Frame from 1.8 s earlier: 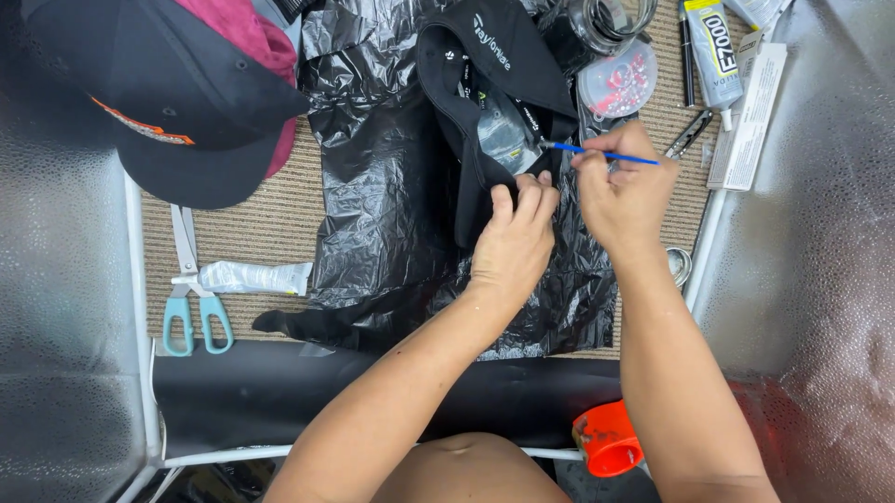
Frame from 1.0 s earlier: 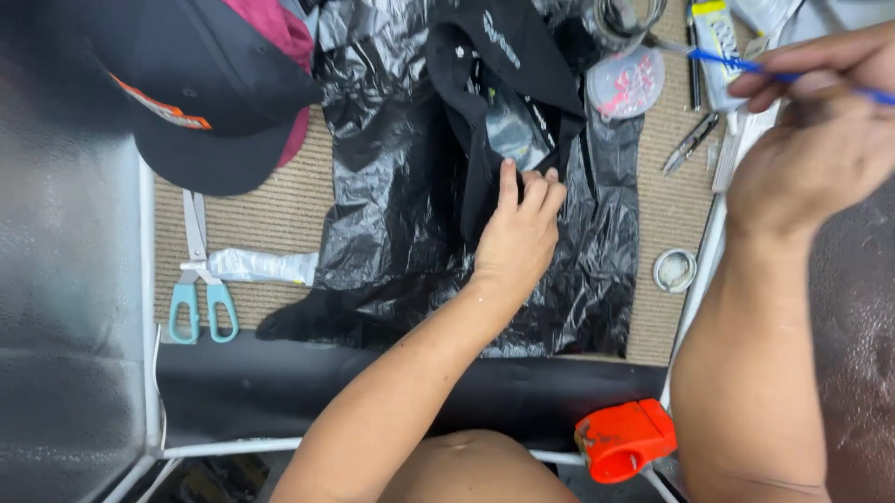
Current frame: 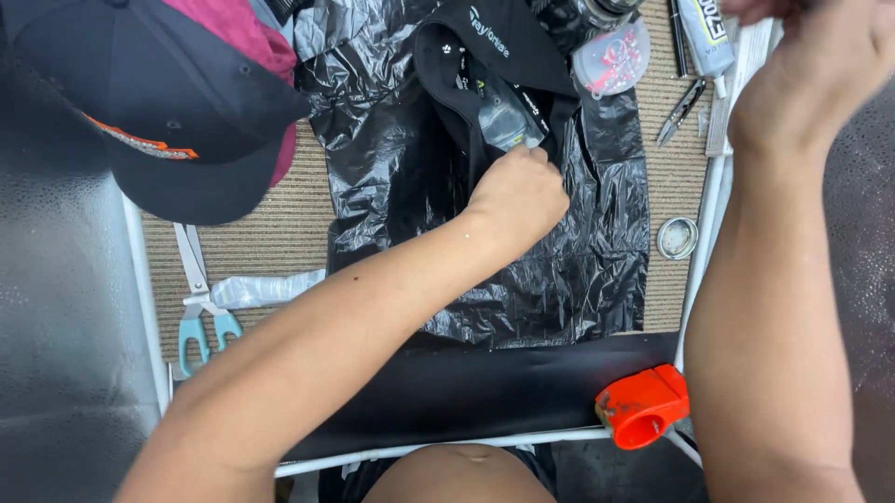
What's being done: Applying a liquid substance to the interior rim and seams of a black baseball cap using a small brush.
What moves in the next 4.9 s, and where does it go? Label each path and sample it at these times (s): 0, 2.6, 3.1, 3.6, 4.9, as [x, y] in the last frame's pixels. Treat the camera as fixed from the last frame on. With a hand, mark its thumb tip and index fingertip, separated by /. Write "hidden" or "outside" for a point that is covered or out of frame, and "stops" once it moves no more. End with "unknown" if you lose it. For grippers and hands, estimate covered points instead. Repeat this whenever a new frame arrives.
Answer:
blue-handled paintbrush: hidden outside [594, 151] [600, 156] hidden
left hand: [524, 203]/[526, 213] [510, 237]/[566, 195] [510, 238]/[567, 194] [512, 238]/[565, 195] [508, 248]/[567, 192]

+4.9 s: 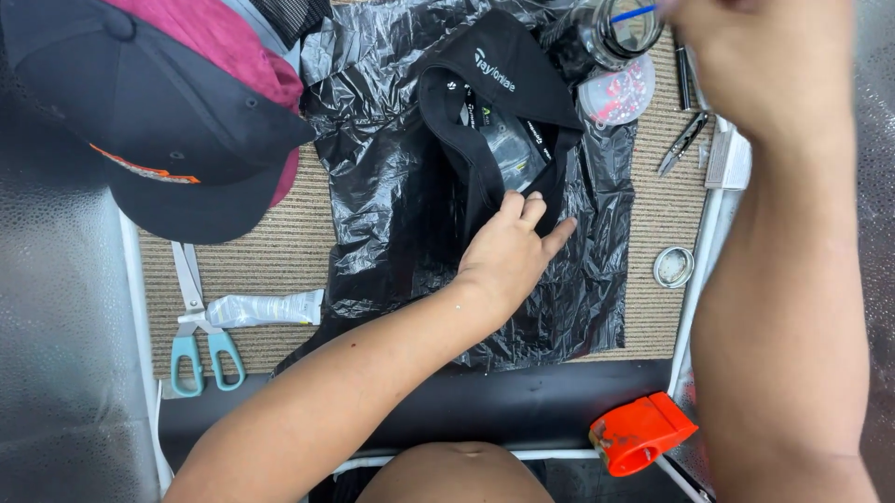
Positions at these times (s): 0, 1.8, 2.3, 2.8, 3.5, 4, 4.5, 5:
blue-handled paintbrush: hidden [656, 4] [781, 40] [577, 163] [580, 163] [578, 161] [606, 179] [576, 195]
left hand: [512, 272]/[573, 220] [509, 254]/[570, 213] [514, 253]/[573, 213] [513, 243]/[561, 223] [512, 241]/[559, 223] [514, 243]/[560, 222] [537, 228]/[568, 210] [423, 164]/[439, 143]

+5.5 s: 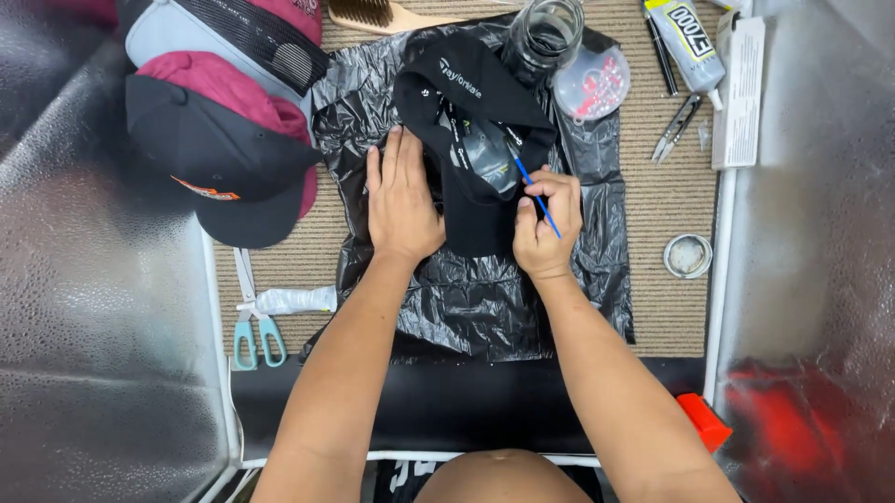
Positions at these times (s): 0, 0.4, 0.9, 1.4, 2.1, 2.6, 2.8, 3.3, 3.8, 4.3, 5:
blue-handled paintbrush: [533, 190] [535, 187] [544, 187] [732, 70] [611, 1] [594, 145] [530, 152] [528, 146] outside [568, 0] [520, 162]
left hand: [460, 184]/[416, 130] [464, 190]/[417, 128] [466, 190]/[418, 125] [448, 198]/[415, 133] [453, 200]/[416, 131] [450, 198]/[418, 134] [459, 189]/[419, 132] [456, 190]/[418, 131] [452, 196]/[418, 135] [447, 201]/[416, 134] [453, 191]/[421, 135]
right hand: [528, 194]/[531, 195] [530, 190]/[532, 194] [548, 185]/[542, 192] [748, 58]/[743, 55] outside [579, 149]/[590, 142] [525, 152]/[524, 151] [524, 147]/[519, 150] outside [577, 2]/[560, 5] [517, 159]/[511, 164]

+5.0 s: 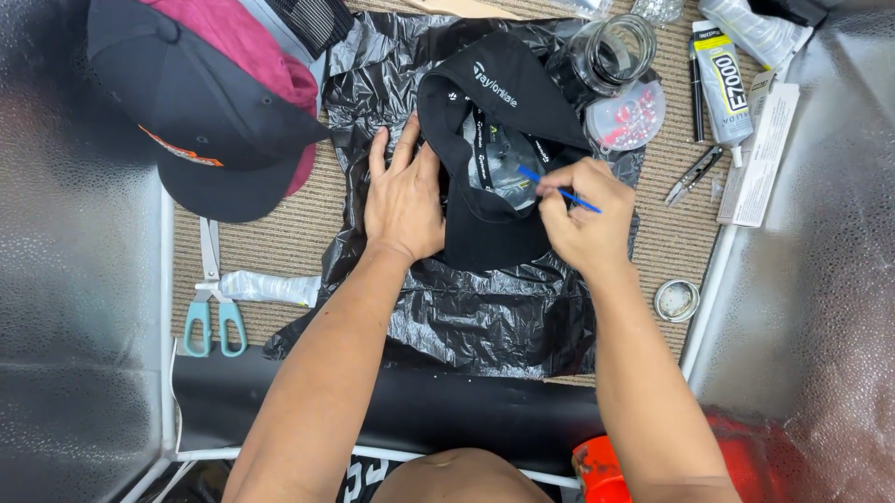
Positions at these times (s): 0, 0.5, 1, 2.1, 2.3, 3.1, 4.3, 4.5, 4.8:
blue-handled paintbrush: [551, 187] [555, 189] [758, 149] [712, 164] [582, 172] [544, 174] [537, 233] stops
left hand: [465, 199]/[442, 131] [466, 199]/[442, 131] [461, 203]/[440, 131] [463, 200]/[440, 132] [467, 199]/[441, 131] [465, 199]/[441, 129] [420, 183]/[386, 133] [415, 180]/[394, 151] [358, 157]/[386, 121]
right hand: [549, 183]/[542, 188] [558, 181]/[549, 188] [756, 145]/[739, 138] [718, 167]/[714, 160] [582, 173]/[579, 173] [547, 172]/[540, 174] [504, 261]/[504, 240] [491, 256]/[503, 234] [492, 258]/[502, 235]

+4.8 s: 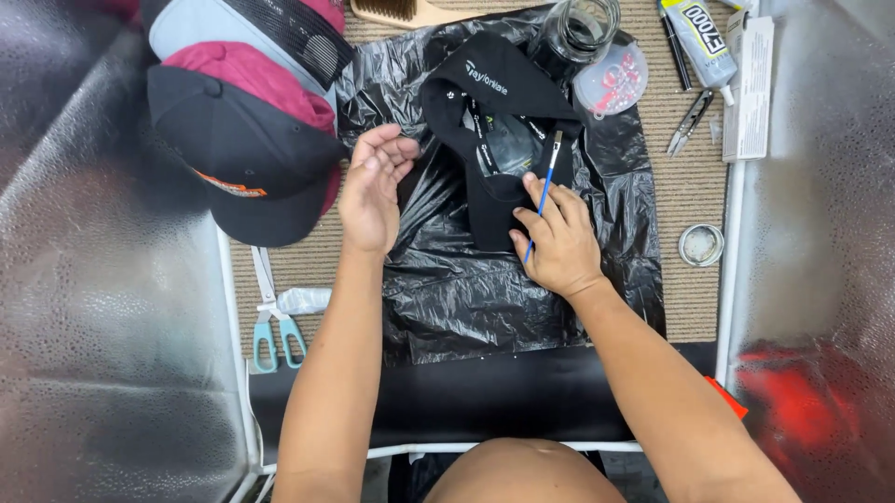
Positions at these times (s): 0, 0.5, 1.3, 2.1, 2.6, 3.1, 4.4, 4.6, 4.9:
blue-handled paintbrush: [543, 198] [542, 198] [576, 193] [593, 193] [607, 188] [677, 181] [573, 32] [609, 55] [702, 114]
black TaylorMade baseball cap: [502, 138] [506, 142] [462, 178] [487, 179] [484, 180] [487, 183] [491, 199] stops
left hand: [375, 161]/[393, 127] [499, 83]/outside [439, 115]/[434, 112] [472, 266]/[466, 263] [480, 175]/[486, 106] [483, 144]/[490, 83] [475, 144]/[465, 145] stops
right hand: [510, 231]/[516, 209] [515, 230]/[521, 215] [526, 241]/[544, 199] [555, 225]/[563, 199] [573, 215]/[575, 193] [662, 190]/[658, 185] [596, 21]/[593, 28] unknown

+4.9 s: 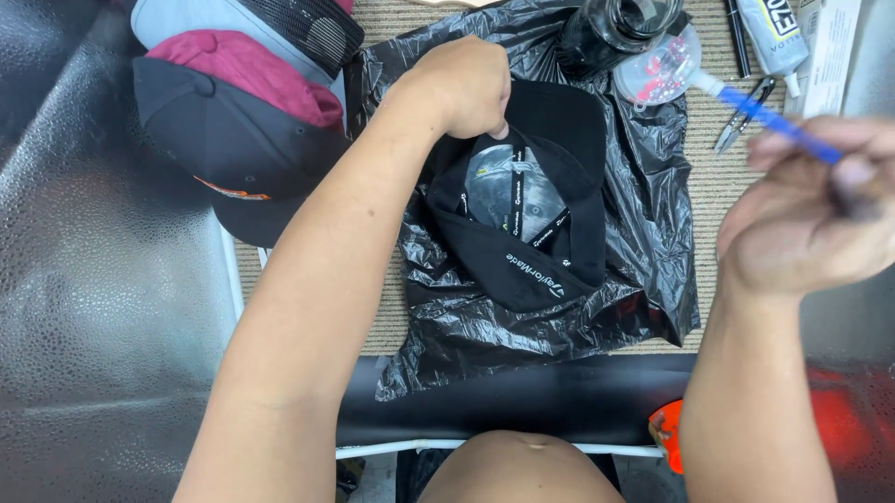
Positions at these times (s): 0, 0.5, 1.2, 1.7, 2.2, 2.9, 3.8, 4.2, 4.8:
blue-handled paintbrush: [776, 123] [551, 193] [524, 195] [575, 109] [633, 14] [547, 182] [543, 188] [810, 86] [663, 1]
black TaylorMade baseball cap: [517, 193] [518, 191] [518, 193] [527, 194] [533, 194] stops
left hand: [503, 136]/[490, 133] [505, 133]/[493, 121] [504, 134]/[490, 122] [497, 128]/[502, 105] [499, 127]/[506, 99] [500, 132]/[507, 101] [501, 127]/[509, 99] [501, 127]/[510, 96] [493, 125]/[513, 84]
right hand: [845, 163]/[811, 147] [555, 193]/[539, 196] [543, 194]/[531, 207] [846, 89]/[809, 37] outside [582, 199]/[562, 203] [577, 212]/[556, 214] [847, 90]/[803, 94] outside

